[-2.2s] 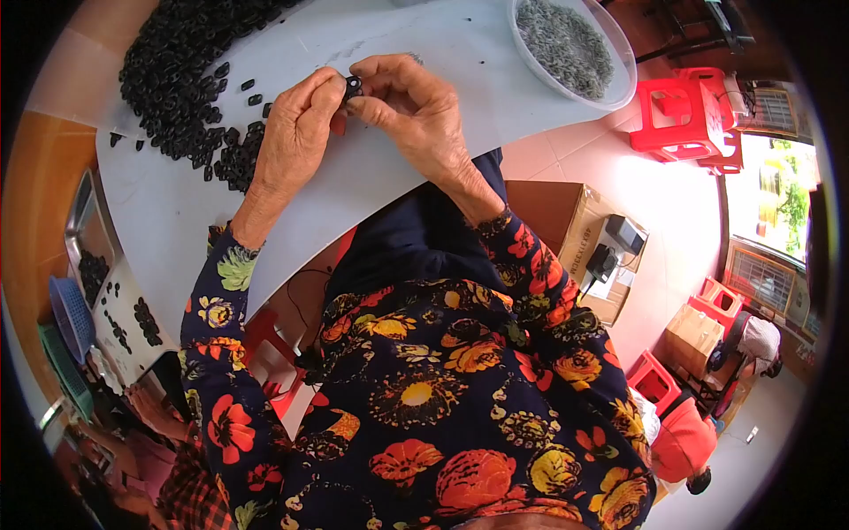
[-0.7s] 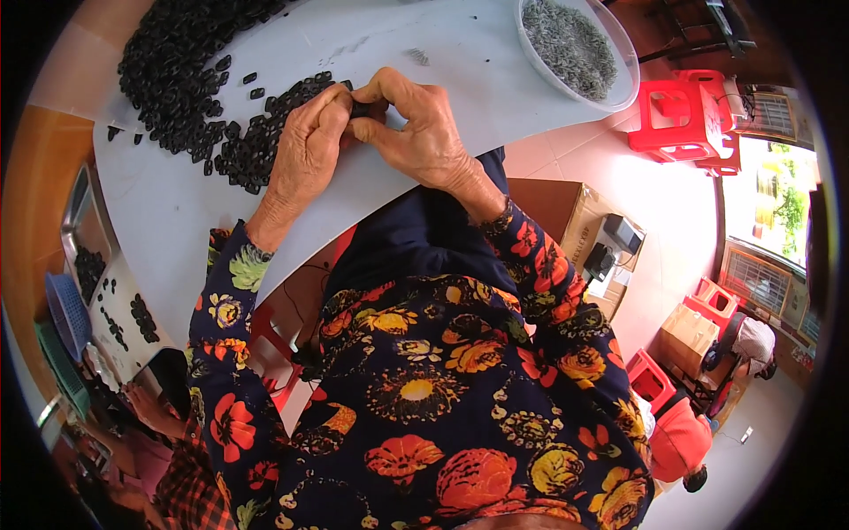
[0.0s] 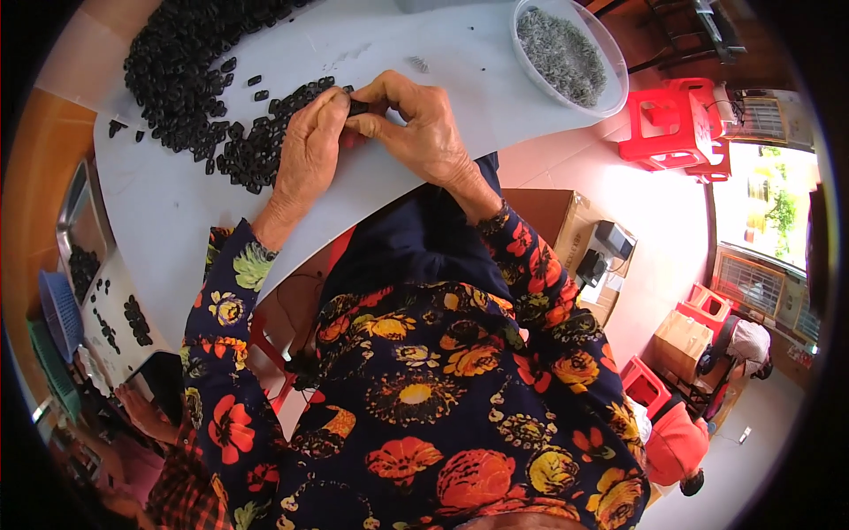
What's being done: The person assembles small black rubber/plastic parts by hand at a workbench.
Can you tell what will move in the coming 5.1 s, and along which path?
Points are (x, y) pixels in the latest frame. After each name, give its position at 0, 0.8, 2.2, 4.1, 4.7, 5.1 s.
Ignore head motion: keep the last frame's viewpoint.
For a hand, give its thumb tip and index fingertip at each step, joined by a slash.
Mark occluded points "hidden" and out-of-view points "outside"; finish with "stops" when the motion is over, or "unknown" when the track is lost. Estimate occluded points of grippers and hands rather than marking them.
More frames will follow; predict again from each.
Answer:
small black plastic clip half: hidden hidden (286, 88) (374, 128) (366, 118) (367, 118)
left hand: (340, 92)/(343, 116) (373, 132)/(378, 126) (279, 91)/(269, 89) (365, 133)/(366, 136) (356, 122)/(360, 126) (356, 122)/(359, 126)
right hand: (352, 122)/(365, 101) (392, 26)/(394, 28) (402, 86)/(403, 83) (385, 52)/(386, 50) (387, 98)/(378, 94) (378, 96)/(369, 90)

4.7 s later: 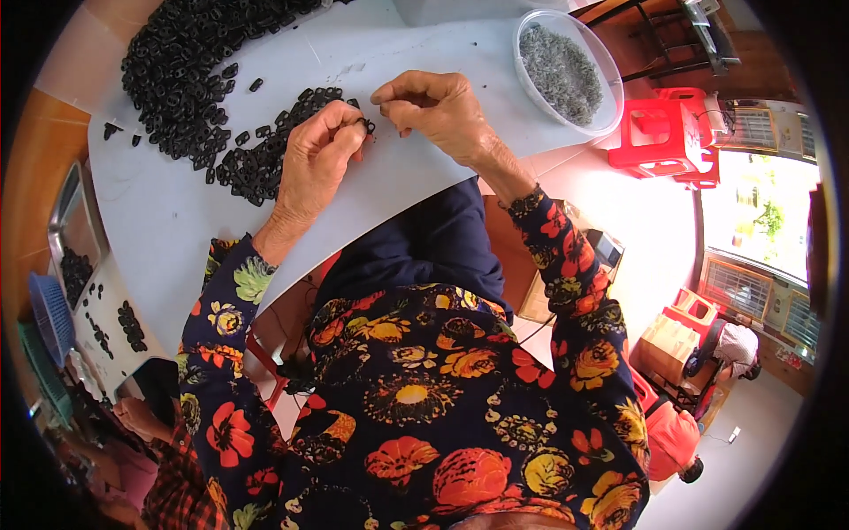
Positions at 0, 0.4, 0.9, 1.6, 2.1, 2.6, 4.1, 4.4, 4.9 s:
tiny metal wire spring: (378, 105) (373, 108) (370, 109) (368, 118) (368, 119) (367, 118) (366, 115) (364, 113) hidden
left hand: (358, 130)/(362, 133) (358, 129)/(360, 133) (357, 130)/(360, 135) (364, 131)/(364, 133) (363, 130)/(363, 138) (362, 132)/(360, 139) (361, 129)/(364, 131) (361, 128)/(365, 129) (326, 106)/(338, 126)
right hand: (390, 106)/(380, 101) (381, 104)/(372, 98) (380, 110)/(371, 94) (373, 111)/(375, 112) (380, 116)/(370, 114) (376, 117)/(368, 110) (377, 107)/(376, 115) (368, 108)/(372, 116) (367, 110)/(369, 113)

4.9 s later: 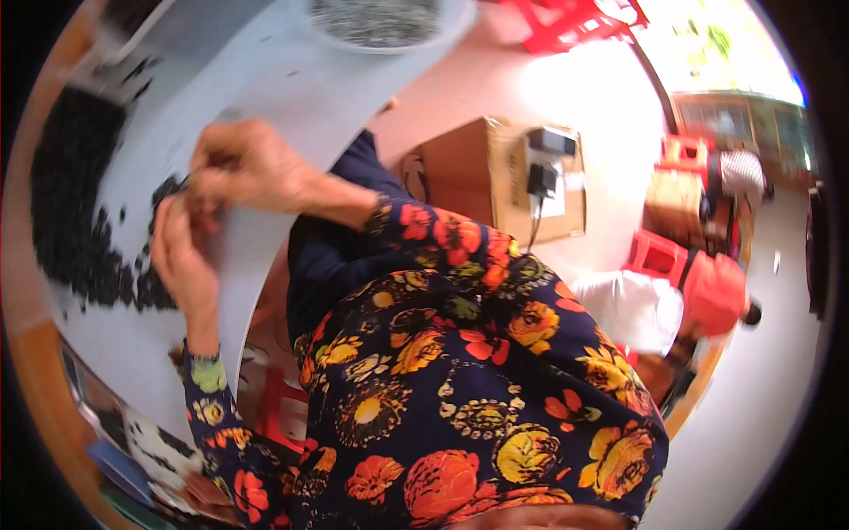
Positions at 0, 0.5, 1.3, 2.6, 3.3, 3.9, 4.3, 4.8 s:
small black plastic clip half: hidden hidden (164, 245) (171, 227) (189, 222) (210, 216) (196, 208) (193, 199)
left hand: (177, 201)/(199, 206) (156, 222)/(165, 206) (167, 247)/(158, 231) (177, 227)/(173, 208) (179, 222)/(183, 207) (200, 225)/(201, 210) (186, 196)/(190, 186) (184, 181)/(192, 177)
right hand: (203, 185)/(208, 184) (190, 226)/(186, 214) (223, 205)/(221, 195) (220, 216)/(217, 204) (220, 215)/(219, 204) (219, 212)/(211, 200) (216, 198)/(207, 187) (218, 198)/(207, 183)

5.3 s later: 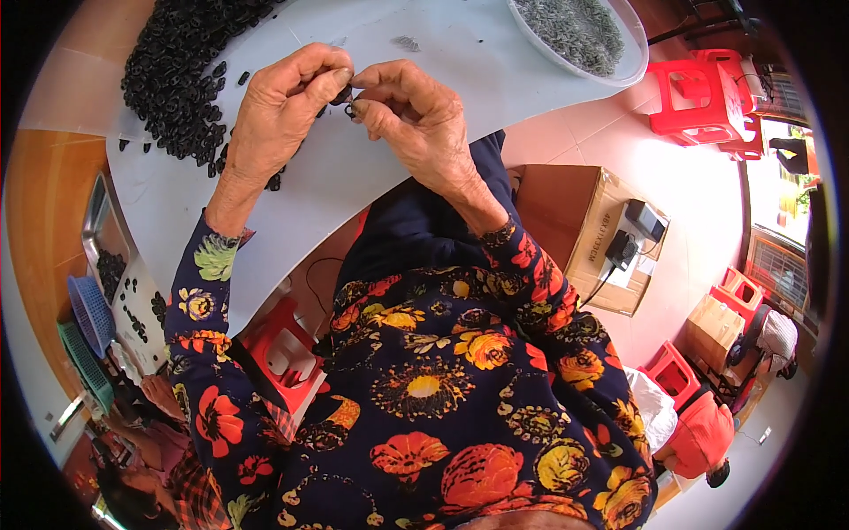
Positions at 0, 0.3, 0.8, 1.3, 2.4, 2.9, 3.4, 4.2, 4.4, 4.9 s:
small black plastic clip half: (352, 110) (357, 102) (352, 102) (356, 100) (370, 107) (374, 107) (370, 109) hidden hidden hidden
small black plastic clip half: (342, 94) (348, 90) (349, 87) (358, 87) (369, 99) (373, 100) (369, 104) hidden hidden hidden
left hand: (346, 73)/(353, 71) (333, 63)/(341, 78) (338, 77)/(340, 102) (346, 78)/(346, 104) (354, 89)/(353, 105) (356, 96)/(357, 109) (353, 98)/(353, 114) (369, 101)/(372, 128) (375, 98)/(377, 127) (380, 103)/(380, 126)
right hand: (363, 106)/(361, 85) (365, 98)/(366, 82) (364, 101)/(365, 82) (370, 100)/(367, 78) (363, 127)/(372, 94) (364, 123)/(374, 98) (363, 127)/(375, 100) outside (349, 36)/(344, 31) (363, 42)/(363, 42)

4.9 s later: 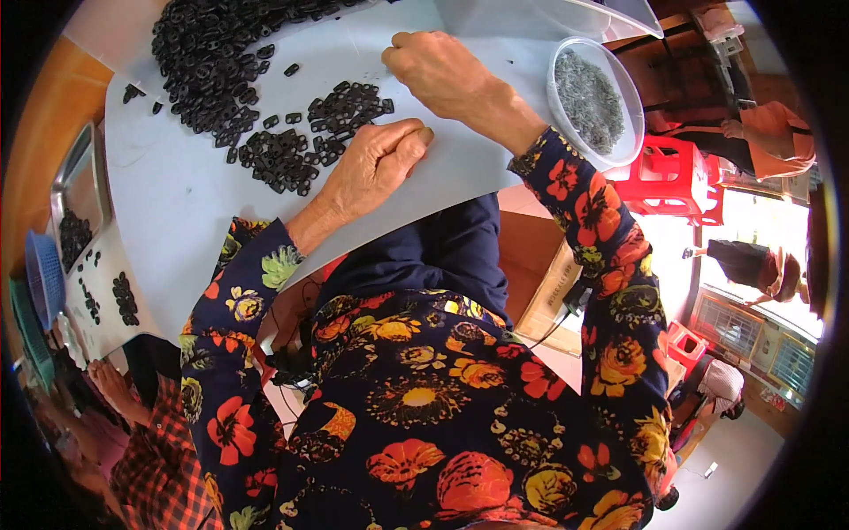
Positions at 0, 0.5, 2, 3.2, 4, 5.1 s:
small black plastic clip half: hidden hidden hidden (299, 76) (400, 91) (408, 109)
tiny metal wire spring: hidden (395, 62) (413, 99) (405, 97) (414, 74) (404, 99)
left hand: (431, 136)/(415, 155) (433, 135)/(420, 152) (332, 86)/(329, 84) (297, 79)/(289, 75) (396, 91)/(401, 97) (402, 107)/(394, 120)
right hand: (410, 69)/(411, 69) (408, 58)/(403, 52) (426, 104)/(418, 90) (415, 106)/(413, 97) (424, 89)/(421, 72) (415, 95)/(414, 94)

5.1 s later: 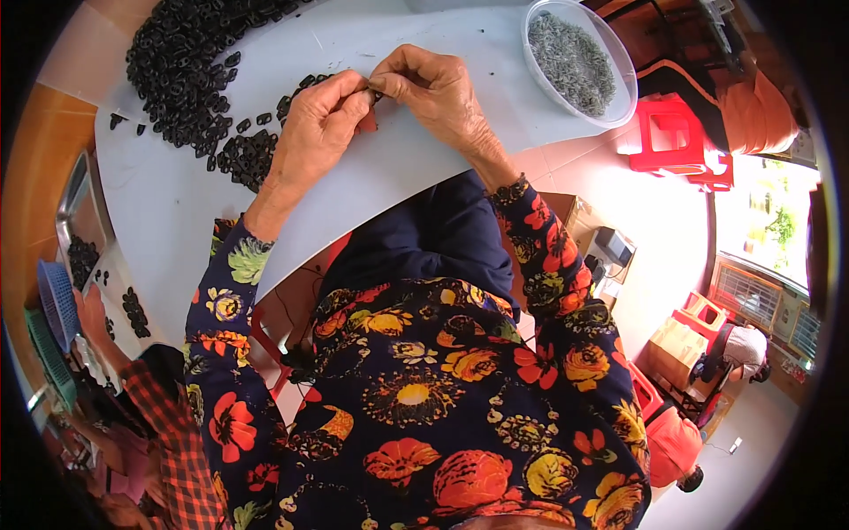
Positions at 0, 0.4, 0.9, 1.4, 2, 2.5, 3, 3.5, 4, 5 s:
small black plastic clip half: (374, 94) (376, 88) (377, 89) (365, 89) (374, 86) (392, 82) (381, 88) (379, 92) (376, 94) (367, 91)
small black plastic clip half: hidden hidden hidden hidden hidden hidden hidden hidden (261, 88) (345, 68)
left hand: (366, 93)/(362, 108) (369, 95)/(369, 99) (367, 95)/(365, 96) (366, 93)/(366, 97) (367, 90)/(367, 97) (339, 86)/(338, 95) (231, 76)/(236, 66) (244, 87)/(249, 70) (255, 95)/(260, 79) (335, 61)/(343, 68)

